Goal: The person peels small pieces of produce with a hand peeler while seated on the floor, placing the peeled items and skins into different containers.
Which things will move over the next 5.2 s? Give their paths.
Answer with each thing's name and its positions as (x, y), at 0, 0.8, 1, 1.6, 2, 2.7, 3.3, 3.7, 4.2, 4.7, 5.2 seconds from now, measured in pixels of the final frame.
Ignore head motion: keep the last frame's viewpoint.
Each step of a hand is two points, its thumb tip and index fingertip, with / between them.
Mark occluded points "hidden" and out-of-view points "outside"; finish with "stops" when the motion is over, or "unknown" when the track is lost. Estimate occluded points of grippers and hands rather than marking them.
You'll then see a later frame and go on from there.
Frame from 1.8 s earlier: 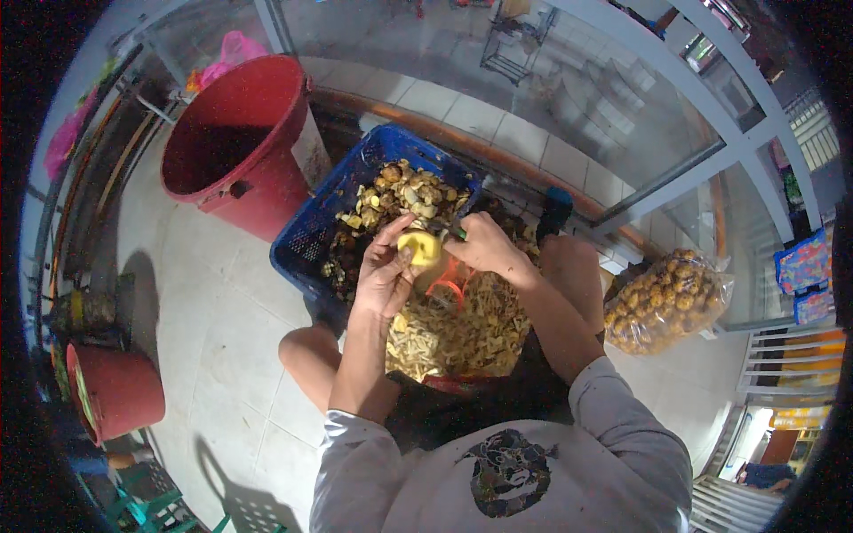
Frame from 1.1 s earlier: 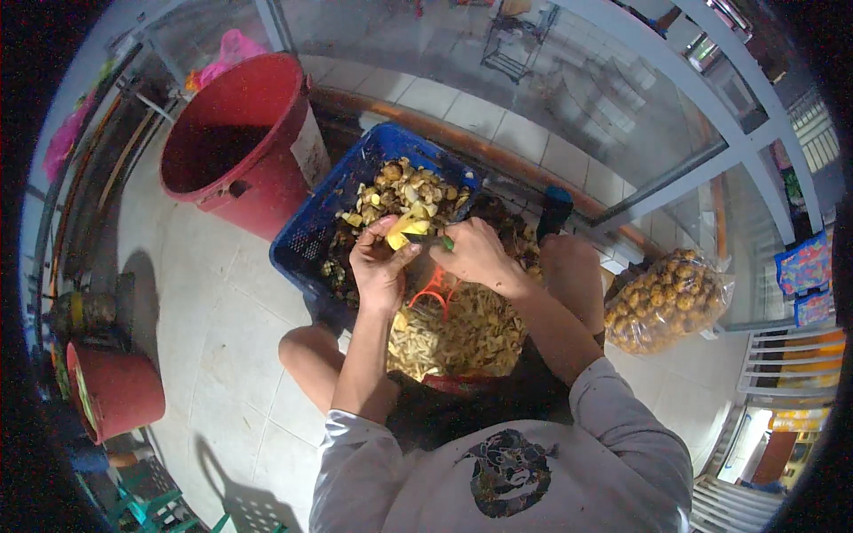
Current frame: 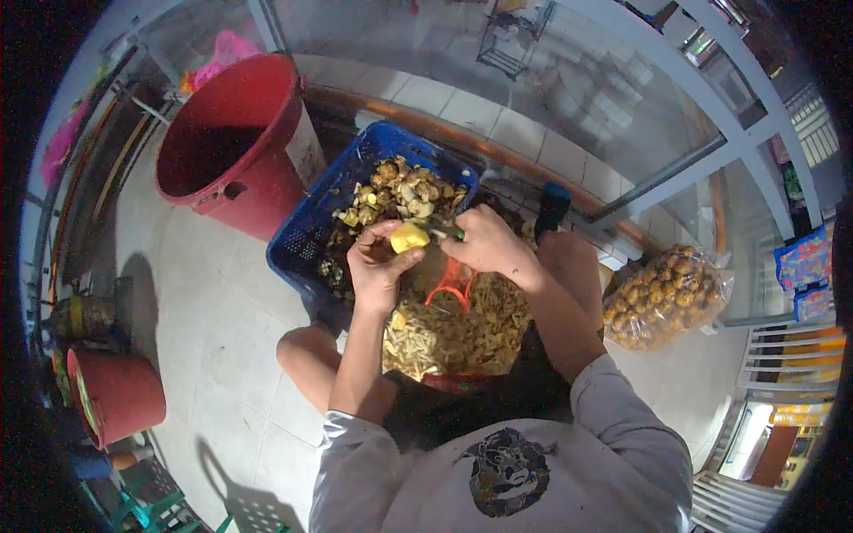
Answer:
small peeled yellow potato: (408, 237) (444, 256) (439, 256) (419, 241) (374, 218) hidden hidden hidden hidden hidden hidden
round potato: hidden hidden hidden hidden hidden hidden hidden hidden (391, 180) (410, 237) (382, 236)
orange hand peeler: (452, 285) (478, 217) (466, 228) (476, 218) (497, 226) (494, 245) (496, 244) (498, 249) (458, 256) (446, 289) (447, 308)
green-handled knife: (452, 232) (504, 172) (491, 181) (509, 180) (526, 181) (505, 199) (502, 200) (488, 212) (470, 227) (452, 243) (452, 253)
left hand: (421, 253)/(401, 227) (443, 278)/(438, 245) (427, 267)/(430, 240) (395, 236)/(419, 233) (353, 214)/(379, 208) (360, 278)/(360, 282) (359, 284)/(356, 285) (360, 277)/(355, 275) (396, 188)/(385, 171) (428, 249)/(404, 222) (375, 241)/(371, 213)
right hand: (444, 245)/(460, 240) (487, 179)/(493, 185) (477, 184)/(484, 188) (493, 181)/(502, 194) (500, 178)/(505, 185) (492, 207)/(505, 209) (489, 205)/(503, 200) (495, 207)/(503, 208) (464, 219)/(476, 220) (446, 253)/(458, 249) (442, 279)/(461, 266)

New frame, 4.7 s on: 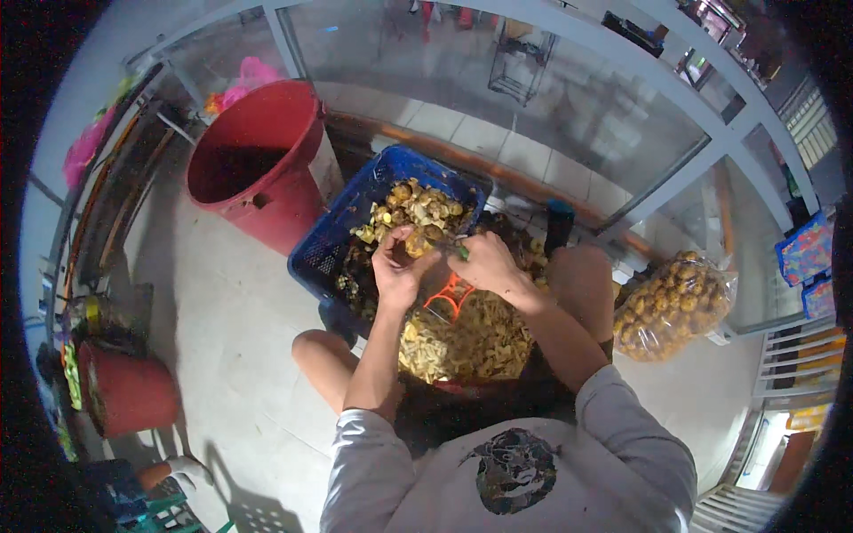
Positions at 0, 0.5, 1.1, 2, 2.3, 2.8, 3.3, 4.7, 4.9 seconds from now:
round potato: (418, 243) (394, 239) (395, 231) (406, 238) (398, 231) (350, 230) (396, 243) (427, 250) (428, 251)
orange hand peeler: (452, 292) (452, 306) (436, 284) (436, 286) (456, 274) (442, 307) (446, 302) (448, 227) (436, 235)
green-handled knife: (457, 249) (456, 256) (439, 234) (437, 240) (458, 227) (443, 264) (434, 253) (460, 179) (430, 186)
left hand: (435, 253)/(413, 229) (388, 243)/(384, 219) (402, 242)/(389, 213) (412, 250)/(399, 223) (389, 243)/(390, 218) (365, 237)/(355, 218) (410, 262)/(390, 226) (422, 256)/(419, 231) (432, 265)/(425, 238)
right hand: (452, 258)/(463, 255) (447, 279)/(465, 268) (435, 243)/(451, 239) (434, 247)/(451, 241) (455, 236)/(473, 235) (445, 280)/(457, 272) (436, 261)/(453, 251) (446, 187)/(461, 190) (431, 193)/(442, 189)

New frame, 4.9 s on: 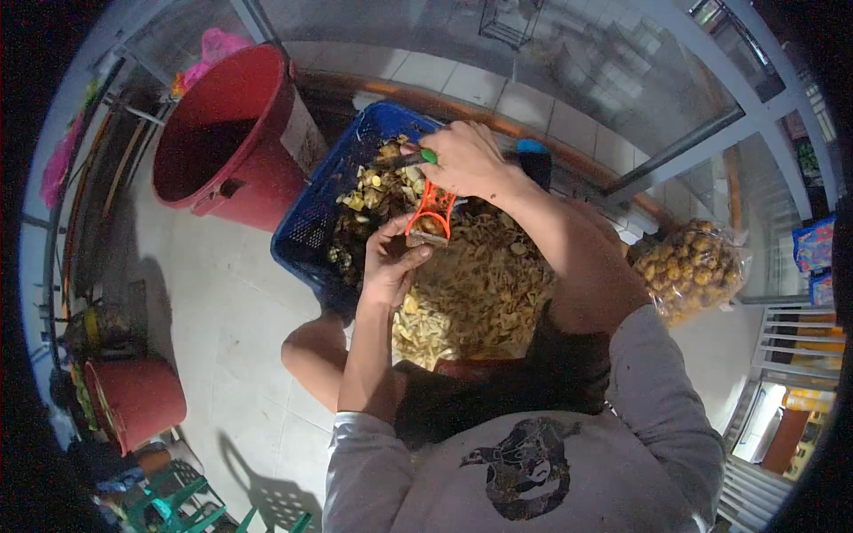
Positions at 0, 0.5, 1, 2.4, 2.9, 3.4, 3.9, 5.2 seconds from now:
round potato: (425, 233) (430, 230) (420, 228) (397, 218) (394, 217) (386, 221) (386, 223) (411, 228)
orange hand peeler: (433, 212) (441, 203) (439, 203) (450, 179) (444, 199) (437, 258) (444, 201) (447, 212)
green-handled knife: (424, 153) (445, 144) (442, 147) (463, 126) (453, 145) (430, 204) (461, 144) (454, 154)
left hand: (431, 251)/(421, 217) (431, 247)/(417, 213) (419, 246)/(408, 216) (401, 236)/(384, 207) (407, 232)/(383, 201) (397, 243)/(371, 208) (405, 240)/(378, 203) (431, 246)/(410, 205)
right hand: (425, 162)/(439, 156) (436, 147)/(453, 148) (438, 153)/(441, 148) (443, 133)/(461, 139) (440, 150)/(458, 155) (430, 221)/(448, 217) (447, 152)/(461, 157) (447, 159)/(458, 148)

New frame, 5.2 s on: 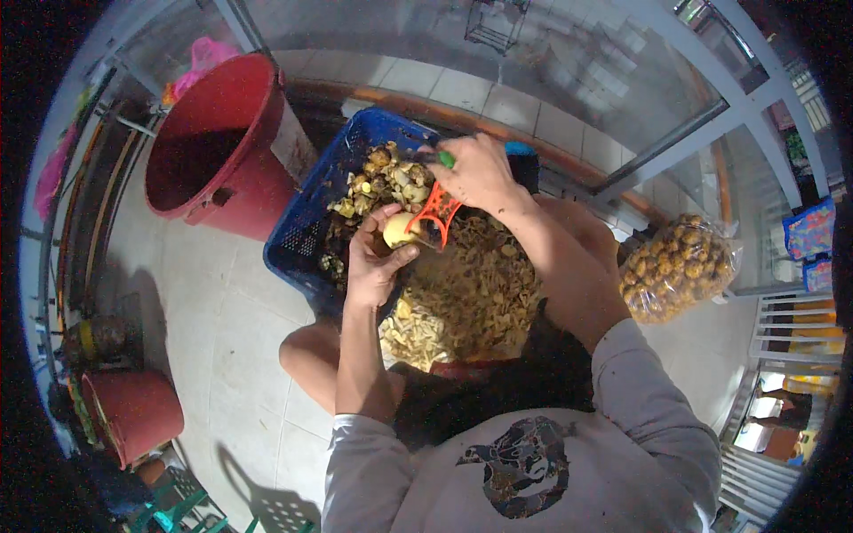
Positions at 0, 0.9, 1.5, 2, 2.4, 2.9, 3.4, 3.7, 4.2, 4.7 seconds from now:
round potato: (401, 231) (409, 240) (407, 237) (405, 238) (409, 246) (400, 240) (401, 241) (404, 244) (373, 231) (403, 238)
orange hand peeler: (436, 215) (442, 188) (443, 184) (422, 208) (443, 180) (422, 222) (428, 198) (438, 188) (434, 208) (434, 191)
green-handled knife: (441, 157) (450, 133) (458, 132) (436, 149) (455, 131) (428, 160) (440, 138) (447, 132) (446, 143) (445, 132)
left hand: (421, 248)/(399, 208) (410, 259)/(400, 219) (400, 256)/(398, 219) (402, 259)/(391, 217) (410, 273)/(398, 227) (401, 267)/(387, 222) (412, 272)/(387, 225) (414, 269)/(388, 224) (391, 250)/(360, 216) (408, 261)/(389, 221)
right hand: (435, 162)/(445, 151) (439, 147)/(451, 142) (447, 139)/(458, 140) (428, 155)/(441, 154) (443, 141)/(461, 141) (422, 170)/(430, 159) (431, 152)/(445, 149) (440, 142)/(456, 144) (432, 157)/(449, 161) (439, 146)/(455, 145)

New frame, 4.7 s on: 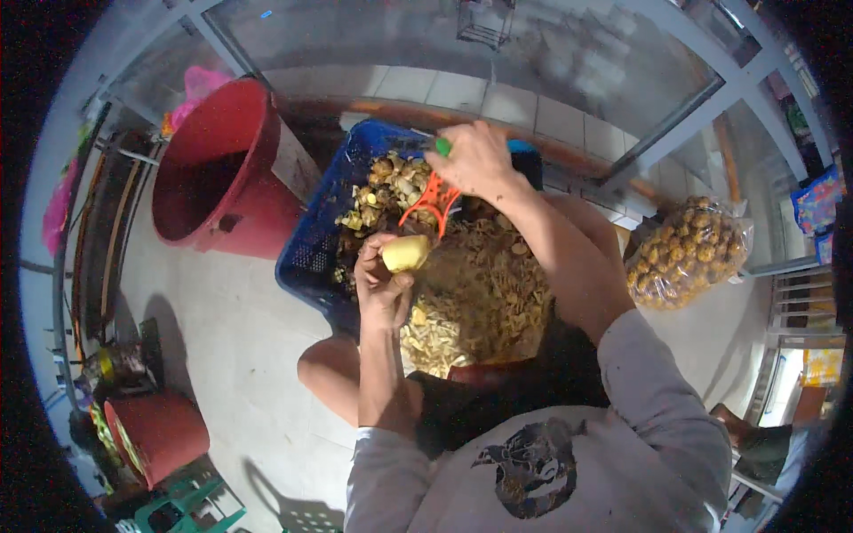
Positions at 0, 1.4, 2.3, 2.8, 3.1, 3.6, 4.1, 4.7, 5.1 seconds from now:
round potato: (405, 253) (402, 248) (400, 250) (400, 251) (400, 249) (390, 244) (404, 257) (408, 258) (404, 253)
orange hand peeler: (433, 203) (424, 217) (436, 195) (423, 233) (424, 232) (429, 190) (425, 234) (423, 231) (421, 226)
green-handled knife: (439, 143) (431, 152) (450, 135) (426, 171) (429, 168) (449, 133) (427, 166) stops
left hand: (412, 276)/(390, 238) (396, 272)/(389, 233) (400, 279)/(388, 240) (408, 276)/(381, 237) (398, 277)/(381, 236) (382, 270)/(384, 226) (418, 273)/(394, 233) (414, 280)/(399, 236) (399, 276)/(394, 231)
right hand: (434, 158)/(449, 155) (419, 164)/(438, 166) (437, 144)/(454, 149) (420, 182)/(438, 175) (423, 171)/(442, 167) (437, 141)/(456, 140) (416, 175)/(437, 170) (416, 170)/(438, 172) (419, 166)/(438, 169)

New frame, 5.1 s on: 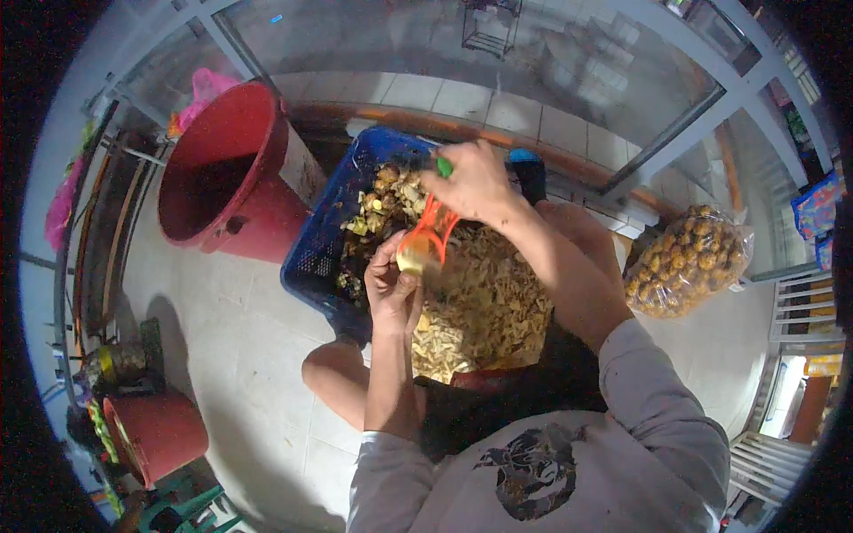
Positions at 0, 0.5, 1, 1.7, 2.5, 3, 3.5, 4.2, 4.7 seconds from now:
round potato: (414, 255) (377, 249) (377, 244) (421, 261) (399, 239) hidden hidden hidden hidden
orange hand peeler: (431, 229) (454, 217) (432, 293) (435, 230) (466, 194) (449, 225) (335, 233) (362, 238) (366, 236)
green-handled knife: (439, 164) (456, 158) (410, 244) (441, 164) (484, 133) (444, 185) (439, 228) (421, 246) (408, 238)
left hand: (410, 277)/(404, 233) (389, 265)/(367, 231) (385, 262)/(366, 229) (432, 281)/(407, 239) (370, 245)/(393, 224) (462, 239)/(444, 217) (337, 239)/(350, 219) (347, 245)/(360, 228) (350, 244)/(367, 227)
right hand: (430, 170)/(448, 173) (444, 167)/(461, 171) (413, 256)/(427, 244) (432, 172)/(450, 172) (472, 138)/(489, 148) (444, 189)/(461, 184) (429, 226)/(426, 229) (401, 248)/(406, 242) (403, 236)/(412, 231)

